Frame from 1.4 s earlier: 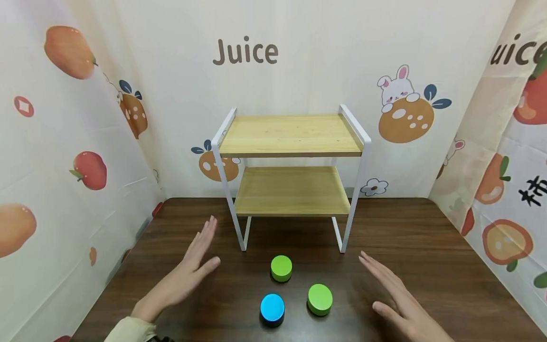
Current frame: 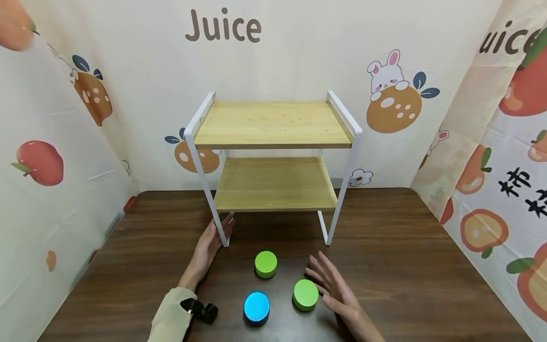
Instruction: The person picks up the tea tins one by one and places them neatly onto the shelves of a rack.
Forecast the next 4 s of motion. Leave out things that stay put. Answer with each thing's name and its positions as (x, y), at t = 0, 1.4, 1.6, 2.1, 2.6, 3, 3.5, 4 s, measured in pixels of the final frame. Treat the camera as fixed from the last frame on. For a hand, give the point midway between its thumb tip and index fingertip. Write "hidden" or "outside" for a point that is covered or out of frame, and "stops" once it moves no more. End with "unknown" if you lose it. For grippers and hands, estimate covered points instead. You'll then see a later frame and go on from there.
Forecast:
left hand: (217, 217) (223, 224) (224, 224) stops
right hand: (322, 274) (309, 286) (307, 289) (305, 292) (306, 291) (306, 292) stops

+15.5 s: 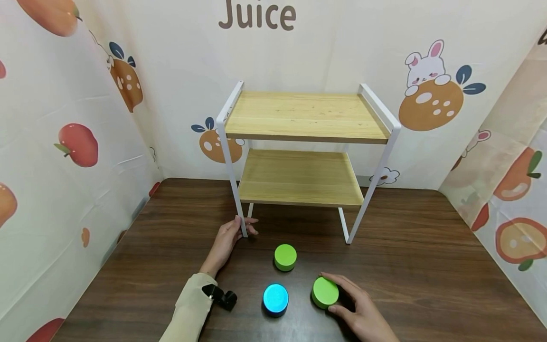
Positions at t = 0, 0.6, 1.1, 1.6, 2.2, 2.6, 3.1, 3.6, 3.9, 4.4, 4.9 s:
round green tea tin: (325, 293) (325, 293) (325, 293) (326, 292) (326, 291) (327, 286) (324, 268) (323, 256) (323, 243) (318, 228) (313, 214)
right hand: (324, 294) (324, 293) (324, 293) (326, 293) (327, 291) (328, 286) (325, 268) (323, 257) (325, 243) (320, 229) (315, 214)

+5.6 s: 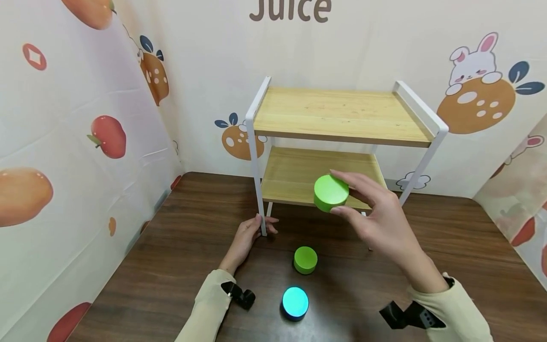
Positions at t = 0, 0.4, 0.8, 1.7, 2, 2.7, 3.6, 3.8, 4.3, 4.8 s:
round green tea tin: (331, 193) (326, 181) (319, 170) (304, 138) (294, 132) (287, 124) (279, 115) (278, 114) stops
right hand: (331, 193) (327, 182) (321, 169) (303, 135) (294, 128) (285, 118) (287, 112) (287, 115) (290, 120) (299, 179)

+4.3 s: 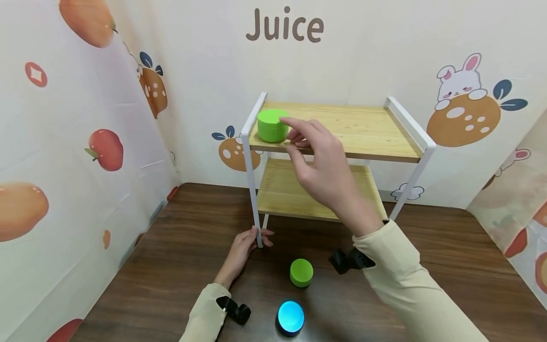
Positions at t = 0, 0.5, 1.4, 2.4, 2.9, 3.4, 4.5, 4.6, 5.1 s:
right hand: (284, 135) (293, 191) (311, 246) (303, 264) (304, 263) (304, 263) (301, 267) (301, 267) (297, 270)

